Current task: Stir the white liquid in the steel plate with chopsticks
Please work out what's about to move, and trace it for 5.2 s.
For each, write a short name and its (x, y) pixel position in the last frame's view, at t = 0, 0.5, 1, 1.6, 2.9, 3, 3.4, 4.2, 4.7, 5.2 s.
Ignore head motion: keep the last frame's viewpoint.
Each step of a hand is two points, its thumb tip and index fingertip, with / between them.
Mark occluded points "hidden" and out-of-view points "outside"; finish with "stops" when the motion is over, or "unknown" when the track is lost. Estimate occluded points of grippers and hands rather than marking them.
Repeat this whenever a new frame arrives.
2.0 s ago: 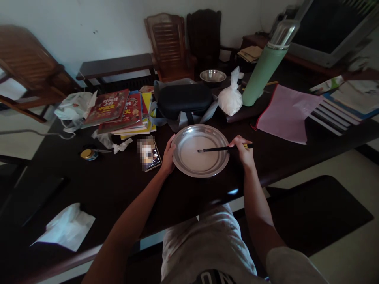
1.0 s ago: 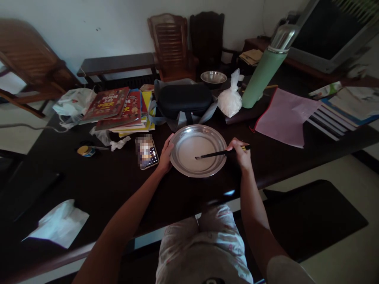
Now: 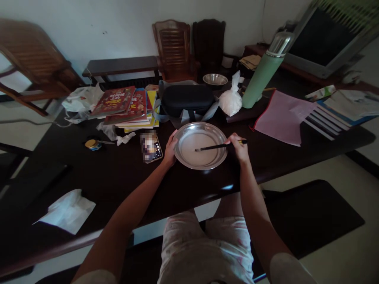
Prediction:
left hand: (178, 137)/(177, 131) (175, 138)/(180, 135) (174, 139)/(179, 135) (175, 140)/(179, 136) (175, 140)/(178, 139) (175, 140)/(178, 139) (175, 140)/(179, 137) (175, 139)/(178, 136) (175, 139)/(178, 138) (175, 139)/(177, 139)

